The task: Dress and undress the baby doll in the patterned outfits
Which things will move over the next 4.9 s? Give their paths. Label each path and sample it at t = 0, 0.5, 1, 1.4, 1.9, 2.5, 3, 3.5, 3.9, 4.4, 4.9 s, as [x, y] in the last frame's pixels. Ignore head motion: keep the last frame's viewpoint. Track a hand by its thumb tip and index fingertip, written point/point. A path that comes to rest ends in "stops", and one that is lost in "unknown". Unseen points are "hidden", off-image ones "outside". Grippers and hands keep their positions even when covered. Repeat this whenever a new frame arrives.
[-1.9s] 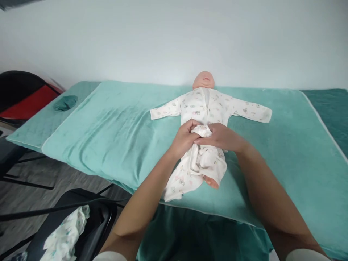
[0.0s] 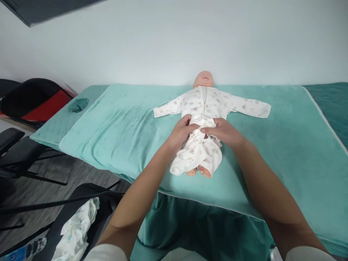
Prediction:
white patterned baby pants: [200, 149] [201, 146] [200, 148] [203, 148] [203, 151] [206, 163] [204, 168] [200, 168] [200, 163] [197, 156] [197, 150]
left hand: [201, 127]/[197, 124] [207, 138]/[203, 137] [201, 125]/[204, 128] [201, 130]/[203, 128] [206, 141]/[202, 142] [204, 166]/[202, 162] [194, 180]/[191, 179] [184, 173]/[183, 172] [185, 164]/[183, 163] [179, 139]/[178, 135] [180, 126]/[179, 122]
right hand: [199, 131]/[204, 135] [207, 126]/[204, 121] [198, 138]/[196, 133] [200, 137]/[196, 130] [197, 135]/[197, 133] [200, 145]/[195, 143] [198, 149]/[197, 147] [196, 153]/[198, 152] [196, 151]/[196, 150] [196, 146]/[198, 146] [196, 134]/[202, 135]

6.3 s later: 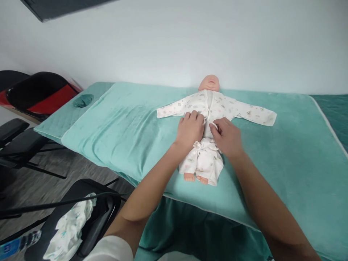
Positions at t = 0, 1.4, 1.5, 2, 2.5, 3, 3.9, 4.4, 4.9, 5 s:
white patterned baby pants: [202, 159] [199, 156] [199, 156] [197, 155] [196, 155] [197, 149] [200, 148] stops
white patterned baby shirt: [209, 107] [237, 114] stops
left hand: [202, 124]/[202, 124] [181, 134]/[185, 135] [181, 137]/[185, 139] [182, 134]/[183, 134] [187, 152]/[189, 135] [189, 136]/[188, 127] [189, 125]/[191, 123] [186, 124]/[187, 127] [187, 132]/[190, 127] [187, 133]/[189, 127]
right hand: [212, 125]/[211, 127] [219, 143]/[217, 144] [219, 143]/[218, 146] [217, 147]/[220, 146] [215, 147]/[213, 145] [208, 125]/[209, 126] [217, 120]/[218, 125] [220, 121]/[223, 126] [220, 136]/[219, 131] [220, 137]/[220, 132]

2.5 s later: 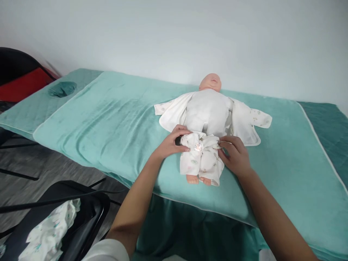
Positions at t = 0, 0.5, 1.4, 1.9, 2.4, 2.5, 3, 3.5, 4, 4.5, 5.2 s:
white patterned baby pants: [201, 156] [202, 149] [205, 149] [206, 150] [206, 151] [206, 151] [206, 151] [206, 150] [205, 150] [205, 150] [206, 146]
left hand: [190, 152]/[192, 135] [193, 136]/[191, 126] [192, 124]/[194, 123] [188, 123]/[189, 126] [190, 132]/[193, 126] [191, 132]/[192, 126] [190, 130]/[190, 126] [190, 128]/[189, 126] [191, 123]/[189, 123] [191, 122]/[189, 125] [193, 108]/[189, 114]
right hand: [218, 148]/[217, 146] [211, 125]/[211, 126] [221, 120]/[221, 125] [224, 121]/[225, 126] [224, 137]/[222, 132] [223, 138]/[222, 133] [226, 130]/[228, 127] [221, 133]/[224, 126] [221, 132]/[224, 124] [221, 134]/[224, 129] [224, 128]/[228, 123]

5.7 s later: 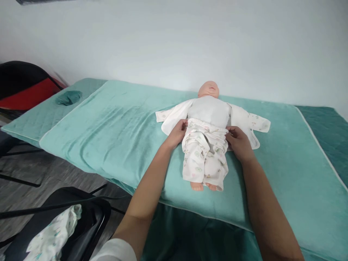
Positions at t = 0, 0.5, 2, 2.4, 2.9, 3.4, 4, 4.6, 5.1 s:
left hand: [193, 131]/[191, 124] [193, 131]/[193, 127] [197, 126]/[193, 123] [199, 128]/[194, 126] [195, 111]/[190, 113] [198, 113]/[194, 115] [194, 104]/[191, 108] [196, 102]/[194, 104] [195, 105]/[200, 102]
right hand: [222, 135]/[224, 130] [222, 136]/[226, 129] [217, 136]/[222, 131] [218, 130]/[223, 132] [218, 113]/[223, 116] [214, 119]/[221, 120] [214, 107]/[219, 109] [214, 103]/[218, 106] [215, 105]/[212, 102]

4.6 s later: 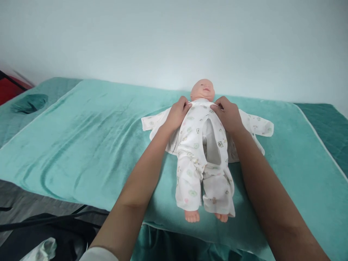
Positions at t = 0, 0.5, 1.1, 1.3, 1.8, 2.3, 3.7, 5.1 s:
left hand: [190, 105]/[187, 108] [190, 109]/[195, 105] [182, 121]/[186, 121] [183, 129]/[183, 126] [183, 134]/[185, 126] [187, 133]/[186, 124] [196, 134]/[196, 124] [192, 127]/[192, 119]
right hand: [211, 106]/[216, 109] [212, 109]/[209, 105] [224, 122]/[218, 119] [223, 126]/[226, 131] [223, 130]/[224, 134] [219, 135]/[220, 134] [217, 130]/[217, 130] [216, 127]/[216, 125]

